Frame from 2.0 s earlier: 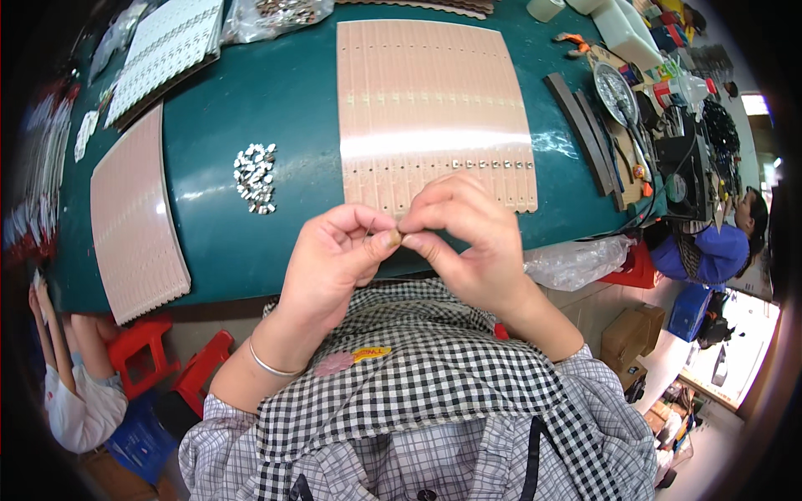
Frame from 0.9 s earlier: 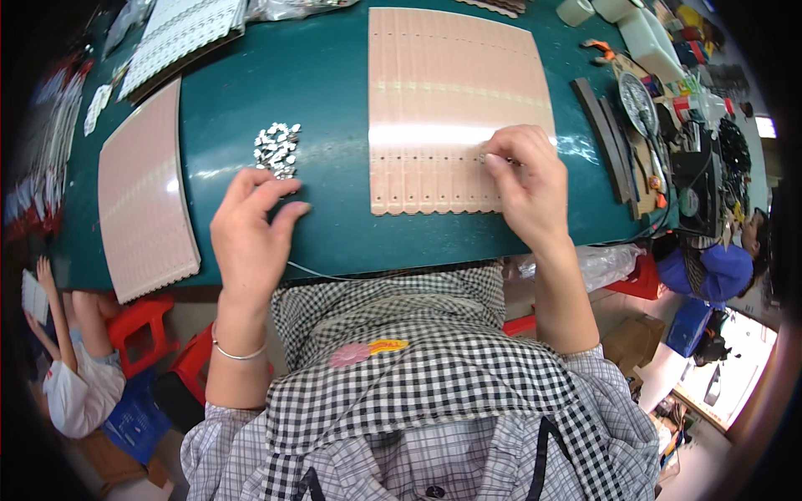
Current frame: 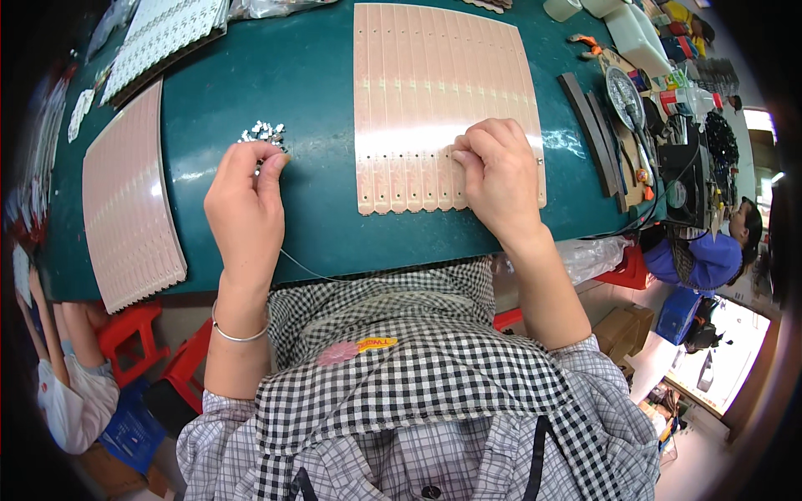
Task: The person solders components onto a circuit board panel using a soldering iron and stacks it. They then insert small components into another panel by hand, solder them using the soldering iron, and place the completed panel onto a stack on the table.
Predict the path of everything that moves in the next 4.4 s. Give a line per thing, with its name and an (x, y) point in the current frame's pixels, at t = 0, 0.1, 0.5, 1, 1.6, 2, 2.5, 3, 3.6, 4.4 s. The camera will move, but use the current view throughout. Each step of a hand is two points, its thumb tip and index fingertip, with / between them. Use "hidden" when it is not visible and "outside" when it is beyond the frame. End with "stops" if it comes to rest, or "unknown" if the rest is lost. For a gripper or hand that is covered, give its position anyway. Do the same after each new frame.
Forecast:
thin solder wire: (307, 267) (313, 251) (394, 271) (315, 273) (300, 269) (314, 260) (369, 268) (377, 270) (281, 277) (284, 270)
small metal switch component: (287, 153) (301, 166) (383, 211) (446, 148) (444, 151) (439, 152) (437, 154) (435, 157) hidden hidden
small metal switch component: hidden hidden hidden hidden (278, 165) (293, 170) (351, 204) (382, 229) (438, 150) (430, 152)
left hand: (278, 157)/(275, 157) (290, 159)/(293, 163) (369, 194)/(379, 205) (294, 189)/(288, 179) (266, 166)/(263, 167) (282, 175)/(287, 170) (339, 205)/(349, 197) (374, 225)/(365, 202) (259, 197)/(248, 183) (254, 191)/(257, 182)
right hand: (466, 156)/(466, 150) (469, 154)/(470, 146) (400, 213)/(402, 202) (455, 151)/(459, 143) (456, 153)/(458, 146) (452, 153)/(454, 149) (426, 179)/(427, 169) (390, 232)/(390, 223) (447, 153)/(448, 148) (443, 151)/(442, 141)

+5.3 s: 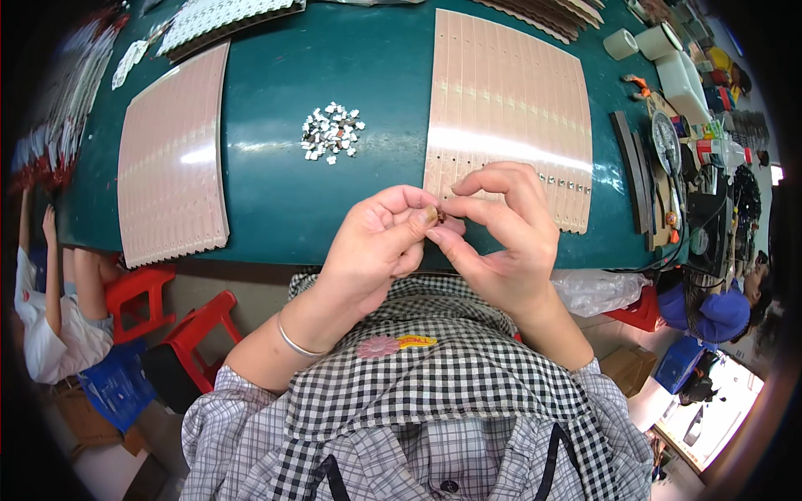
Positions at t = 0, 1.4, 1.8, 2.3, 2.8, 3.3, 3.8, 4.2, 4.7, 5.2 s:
thin solder wire: hidden (359, 250) (397, 242) (421, 263) (352, 258) (353, 257) (372, 264) (373, 247) (410, 262) (342, 255)
small metal switch component: (439, 215) (479, 162) (479, 164) hidden hidden hidden hidden hidden hidden hidden
small metal switch component: hidden (349, 140) (393, 169) (439, 203) (470, 160) (463, 161) hidden hidden hidden hidden
small metal switch component: hidden hidden hidden hidden hidden (345, 155) (383, 176) (399, 172) (432, 192) (458, 156)
left hand: (428, 205)/(444, 205) (342, 142)/(341, 137) (378, 162)/(386, 162) (413, 197)/(421, 196) (336, 162)/(332, 153) (337, 158)/(334, 154) (366, 179)/(365, 160) (394, 166)/(389, 168) (404, 190)/(406, 187) (330, 158)/(323, 144)
right hand: (445, 227)/(456, 211) (489, 164)/(490, 160) (491, 167)/(495, 158) (457, 201)/(462, 189) (479, 160)/(482, 156) (475, 158)/(477, 155) (468, 166)/(468, 158) (425, 191)/(424, 177) (446, 189)/(452, 182) (470, 157)/(471, 155)

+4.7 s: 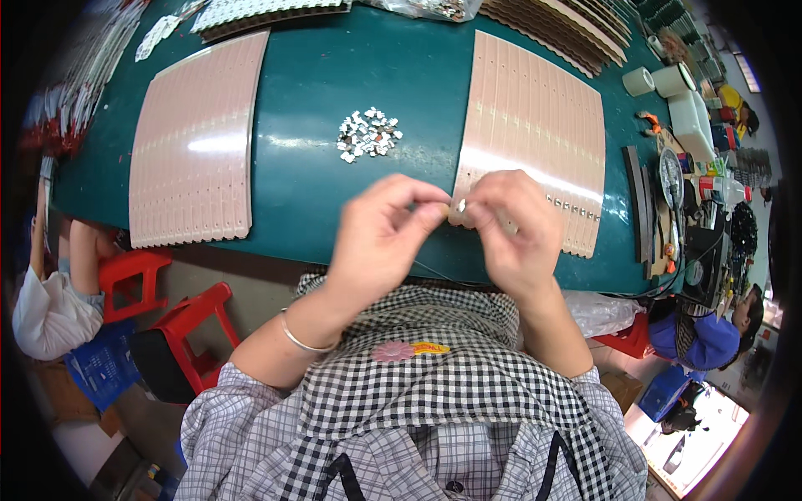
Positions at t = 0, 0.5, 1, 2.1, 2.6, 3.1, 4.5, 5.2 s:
circuit board panel, pink back and white front: (535, 134) (535, 134) (535, 134) (535, 134) (535, 134) (535, 134) (530, 147) (568, 190)
thin solder wire: (432, 271) (361, 259) (352, 258) (439, 267) hidden hidden (455, 285) (489, 303)
small metal switch component: (460, 205) (481, 173) (477, 170) hidden hidden hidden hidden (486, 187)
small metal switch component: hidden hidden (345, 162) (427, 196) (449, 202) (464, 171) hidden (450, 177)
left hand: (433, 201)/(434, 199) (358, 162)/(354, 147) (340, 168)/(332, 156) (417, 187)/(429, 191) (437, 198)/(451, 202) (438, 236)/(436, 225) (429, 223)/(439, 204) (430, 213)/(413, 183)
right hand: (471, 204)/(479, 199) (491, 176)/(493, 174) (488, 173)/(489, 171) (460, 207)/(469, 194) (462, 202)/(469, 198) (476, 170)/(477, 166) (597, 242)/(596, 231) (664, 294)/(674, 234)

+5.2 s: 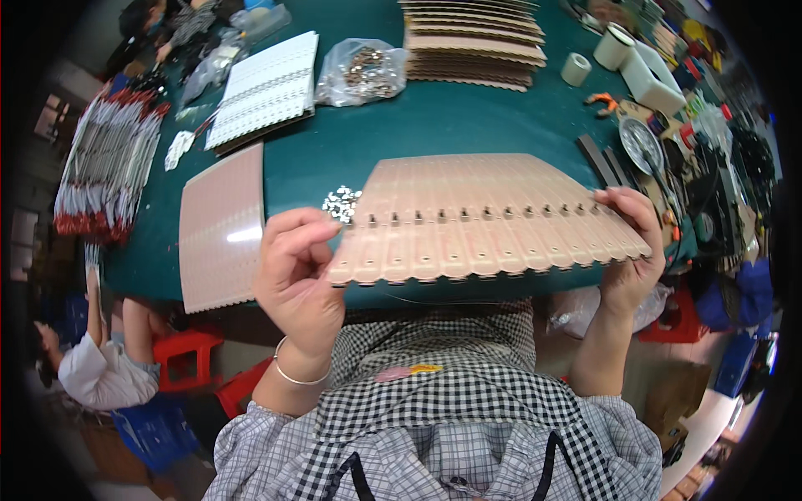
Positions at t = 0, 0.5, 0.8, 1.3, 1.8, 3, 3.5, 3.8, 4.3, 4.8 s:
circuit board panel, pink back and white front: (482, 200) (473, 191) (471, 192) (471, 192) (484, 188) (506, 197) (509, 193) (504, 195) stops
small metal switch component: (486, 212) (494, 204) (493, 205) (493, 205) (505, 202) (493, 213) (491, 206) (490, 212) (491, 214) (500, 216)
small metal switch component: (464, 213) (472, 206) (471, 208) (470, 207) (484, 202) (472, 212) (470, 205) (469, 211) (468, 213) (478, 216)
small metal switch component: (441, 214) (449, 207) (448, 210) (447, 209) (459, 204) (451, 212) (449, 205) (447, 210) (445, 212) (455, 217)
small metal switch component: (419, 217) (426, 209) (425, 212) (423, 210) (435, 205) (429, 212) (429, 205) (426, 210) (424, 212) (432, 216)
small metal switch component: (395, 218) (402, 212) (401, 213) (399, 212) (411, 206) (410, 211) (408, 205) (406, 209) (402, 212) (411, 214)
small metal switch component: (372, 220) (379, 214) (377, 215) (374, 214) (388, 206) (389, 211) (390, 204) (386, 209) (382, 210) (389, 213)
left hand: (353, 247)/(332, 231) (356, 224)/(352, 210) (354, 224)/(354, 216) (357, 226)/(356, 204) (357, 244)/(354, 213) (335, 253)/(335, 217) stops
right hand: (617, 257)/(620, 195) (620, 249)/(623, 193) (617, 247)/(616, 197) (617, 246)/(620, 196) (620, 238)/(610, 195) (588, 258)/(591, 219) (582, 245)/(591, 195) (571, 246)/(576, 210) (573, 253)/(578, 212) (587, 275)/(566, 218)

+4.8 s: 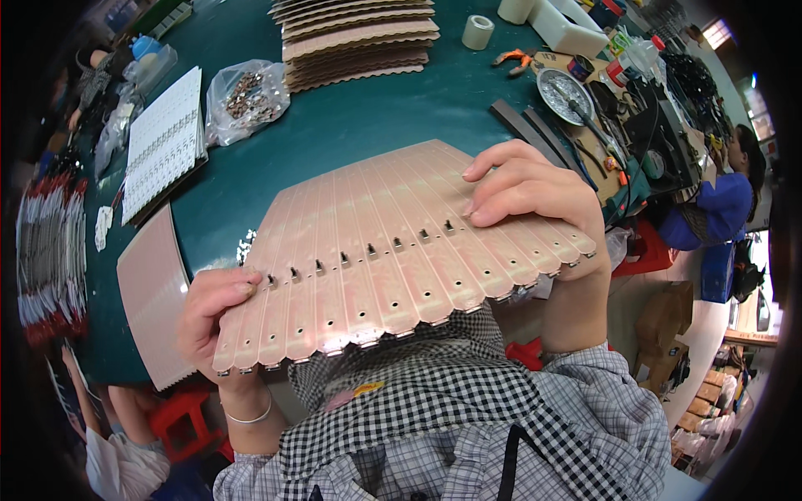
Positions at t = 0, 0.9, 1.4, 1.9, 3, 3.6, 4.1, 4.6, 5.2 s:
circuit board panel, pink back and white front: (385, 227) (386, 227) (385, 226) (365, 226) (363, 233) (387, 227) (379, 227) (477, 117) (412, 186)
small metal switch component: (397, 243) (397, 245) (399, 243) hidden hidden (373, 270) hidden hidden hidden
small metal switch component: (371, 250) (373, 251) (377, 250) hidden hidden (354, 273) hidden hidden hidden
small metal switch component: (345, 259) (346, 261) (352, 258) hidden hidden (334, 278) hidden hidden hidden
small metal switch component: (318, 267) (321, 269) (328, 266) hidden hidden (315, 283) hidden hidden hidden
small metal switch component: (294, 273) (297, 275) (303, 273) (306, 276) (313, 281) (294, 289) hidden hidden hidden
small metal switch component: (271, 279) (274, 283) (280, 281) (284, 283) (292, 287) (275, 296) hidden hidden hidden
left hand: (255, 324)/(243, 287) (271, 326)/(252, 287) (269, 313)/(261, 286) (268, 306)/(268, 285) (273, 314)/(272, 291) (265, 326)/(249, 288) (259, 308)/(250, 299) (195, 302)/(212, 287) (211, 307)/(232, 291)
right hand: (521, 279)/(482, 217) (530, 341)/(470, 225) (531, 336)/(475, 225) (476, 379)/(341, 264) (464, 353)/(350, 275) (464, 382)/(412, 279) (425, 356)/(436, 333) (631, 131)/(608, 144) (497, 236)/(483, 259)

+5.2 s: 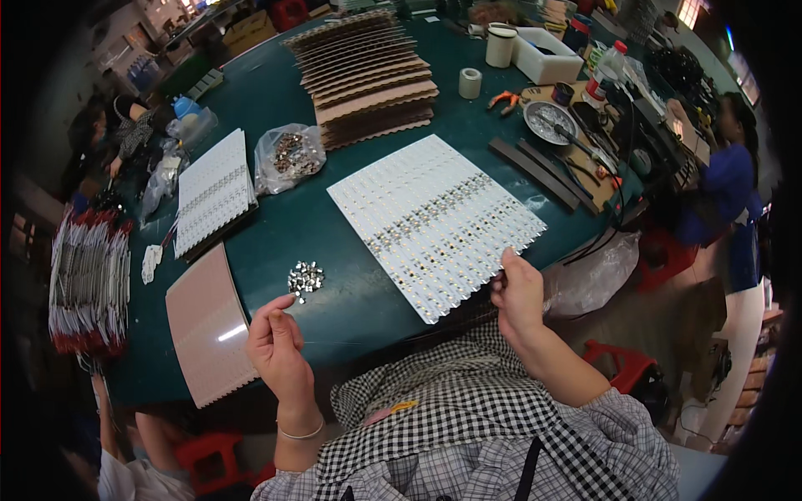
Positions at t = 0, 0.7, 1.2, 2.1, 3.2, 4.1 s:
circuit board panel, pink back and white front: (435, 220) (414, 224) stops
soldering iron: (586, 152) (586, 152) (592, 156) (572, 235) (563, 233) (602, 187)
thin solder wire: (351, 346) (381, 339) (279, 351) (492, 222) (495, 221) (478, 228)
left hand: (271, 310)/(289, 300) (246, 336)/(256, 335) (75, 379)/(96, 378) (486, 235)/(488, 226) (486, 236)/(489, 228) (477, 237)/(475, 235)
right hand: (508, 248)/(499, 270) (509, 240)/(504, 247) (575, 135)/(569, 142) (562, 235)/(567, 222) (546, 229)/(549, 218) (583, 179)/(589, 172)

